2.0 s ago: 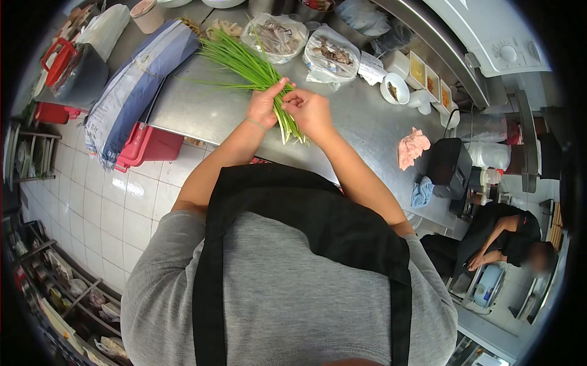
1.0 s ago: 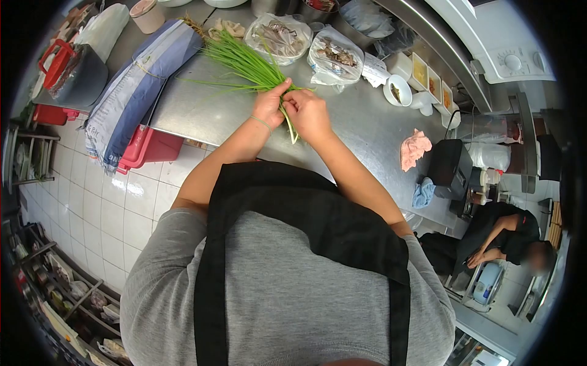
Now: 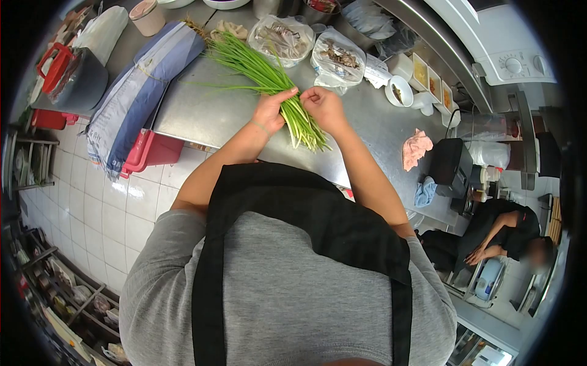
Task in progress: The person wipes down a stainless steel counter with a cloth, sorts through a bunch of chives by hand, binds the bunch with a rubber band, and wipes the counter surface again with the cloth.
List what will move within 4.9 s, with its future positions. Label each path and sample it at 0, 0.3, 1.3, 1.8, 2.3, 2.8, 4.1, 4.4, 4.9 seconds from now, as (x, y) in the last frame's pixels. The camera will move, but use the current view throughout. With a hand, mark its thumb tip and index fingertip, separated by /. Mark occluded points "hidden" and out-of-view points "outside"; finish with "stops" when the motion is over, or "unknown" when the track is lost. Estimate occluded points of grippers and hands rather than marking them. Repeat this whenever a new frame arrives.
bunch of green chives: (274, 87) (274, 85) (271, 91) (268, 87) (270, 90) (268, 90) (299, 80) (304, 80) (272, 66)
left hand: (292, 87)/(291, 87) (291, 86)/(291, 86) (279, 97)/(281, 75) (272, 86)/(284, 81) (279, 96)/(291, 88) (278, 99)/(292, 87) (293, 68)/(307, 54) (296, 72)/(320, 56) (277, 57)/(281, 41)
right hand: (305, 101)/(303, 98) (303, 103)/(302, 100) (341, 117)/(342, 108) (303, 139)/(306, 132) (290, 103)/(290, 97) (292, 104)/(290, 99) (373, 112)/(346, 98) (366, 113)/(331, 98) (396, 131)/(405, 124)

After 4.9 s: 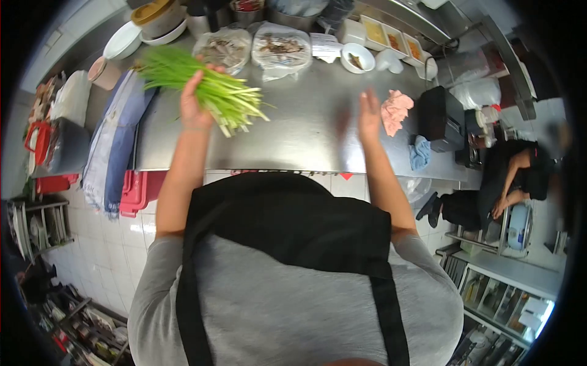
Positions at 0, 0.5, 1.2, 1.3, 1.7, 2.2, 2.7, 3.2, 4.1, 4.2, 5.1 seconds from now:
bunch of green chives: (202, 82) (179, 65) (180, 86) (181, 87) (166, 95) (171, 95) (169, 103) (179, 123) (187, 148) (200, 142) (206, 82)
blue cloth: (420, 153) (420, 153) (402, 158) (381, 148) (342, 135) (367, 112) (342, 101) (350, 108) (323, 113) (282, 195) (411, 141)
pink cloth: (396, 111) (393, 98) (415, 116) stops
left hand: (201, 73)/(203, 58) (178, 52)/(184, 37) (178, 74)/(186, 56) (179, 74)/(187, 56) (164, 86)/(169, 67) (171, 86)/(177, 67) (168, 93)/(173, 73) (177, 115)/(179, 91) (185, 144)/(183, 113) (200, 134)/(197, 107) (233, 76)/(235, 70)
right hand: (358, 97)/(369, 87) (389, 103)/(392, 98) (408, 156)/(410, 152) (410, 134)/(411, 133) (359, 134)/(361, 129) (350, 91)/(348, 86) (349, 92)/(342, 78) (343, 94)/(345, 80) (321, 133)/(313, 121) (276, 191)/(257, 194) (386, 138)/(382, 125)

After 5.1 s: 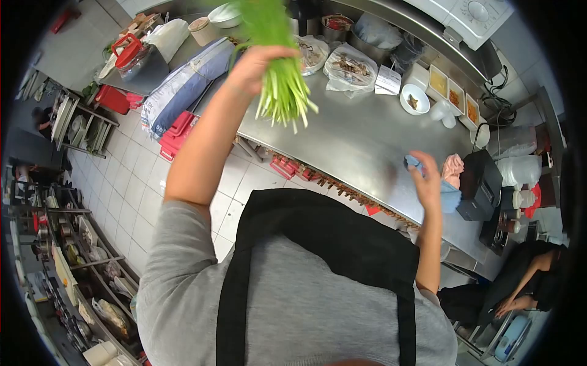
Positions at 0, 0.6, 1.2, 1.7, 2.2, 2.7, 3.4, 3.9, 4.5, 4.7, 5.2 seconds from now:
bunch of green chives: (273, 53) (311, 118) (322, 122) (323, 126) (345, 128) (355, 124) (353, 125) (355, 126) (361, 132) (364, 135) (370, 138)
left hand: (293, 55)/(297, 55) (304, 129)/(321, 109) (314, 130)/(321, 117) (307, 142)/(321, 114) (326, 145)/(362, 113) (357, 99)/(387, 100) (359, 109)/(358, 107) (360, 106)/(359, 103) (367, 118)/(364, 114) (367, 116)/(364, 113) (384, 99)/(379, 104)
right hand: (413, 169)/(412, 155) (318, 115)/(300, 115) (329, 139)/(320, 142) (327, 124)/(306, 125) (361, 115)/(342, 105) (345, 123)/(346, 113) (338, 124)/(341, 114) (337, 127)/(340, 116) (343, 133)/(345, 121) (344, 136)/(346, 123) (354, 143)/(353, 126)

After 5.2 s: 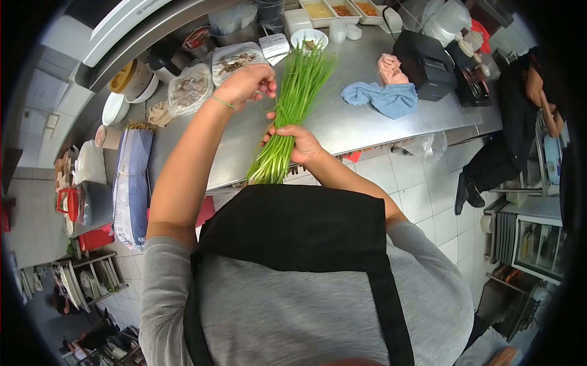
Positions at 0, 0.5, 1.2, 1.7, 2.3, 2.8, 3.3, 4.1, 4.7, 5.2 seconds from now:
bunch of green chives: (290, 113) (296, 108) (291, 120) (280, 98) (277, 93) (283, 95) (283, 92) (282, 92) (275, 95) (276, 93)
left hand: (271, 73)/(272, 81) (167, 155)/(160, 157) (322, 69)/(315, 58) (196, 132)/(220, 111) (197, 113)/(224, 93) (210, 123)/(212, 106) (240, 136)/(239, 121) (239, 134)/(234, 128) (214, 133)/(216, 130) (194, 188)/(191, 179)
right hand: (280, 131)/(269, 116) (283, 124)/(275, 110) (291, 114)/(282, 109) (291, 78)/(281, 76) (288, 77)/(277, 67) (296, 74)/(289, 70) (293, 74)/(284, 69) (291, 75)/(284, 69) (285, 76)/(280, 71) (285, 72)/(279, 71)

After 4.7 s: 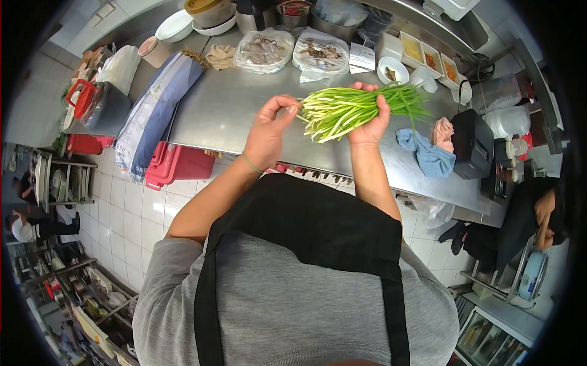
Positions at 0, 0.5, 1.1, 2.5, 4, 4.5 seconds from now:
left hand: (295, 109)/(297, 107) (231, 146)/(233, 136) (316, 123)/(318, 114) (312, 121)/(310, 115) (273, 91)/(303, 90) (319, 112)/(316, 108)
right hand: (380, 98)/(376, 90) (380, 94)/(375, 89) (370, 91)/(371, 84) (364, 90)/(363, 87) (389, 104)/(378, 85) (376, 109)/(364, 85)

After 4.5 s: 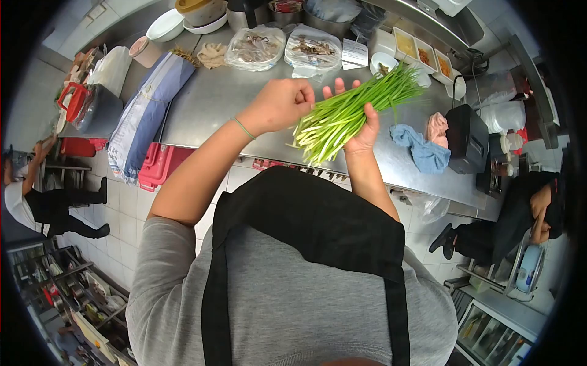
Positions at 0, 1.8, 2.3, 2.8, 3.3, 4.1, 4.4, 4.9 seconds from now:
bunch of green chives: (355, 110) (366, 123) (359, 126) stops
right hand: (369, 106)/(357, 82) (364, 122)/(356, 110) (368, 123)/(353, 107) (358, 117)/(345, 106) (365, 118)/(349, 102) (369, 118)/(350, 101) stops

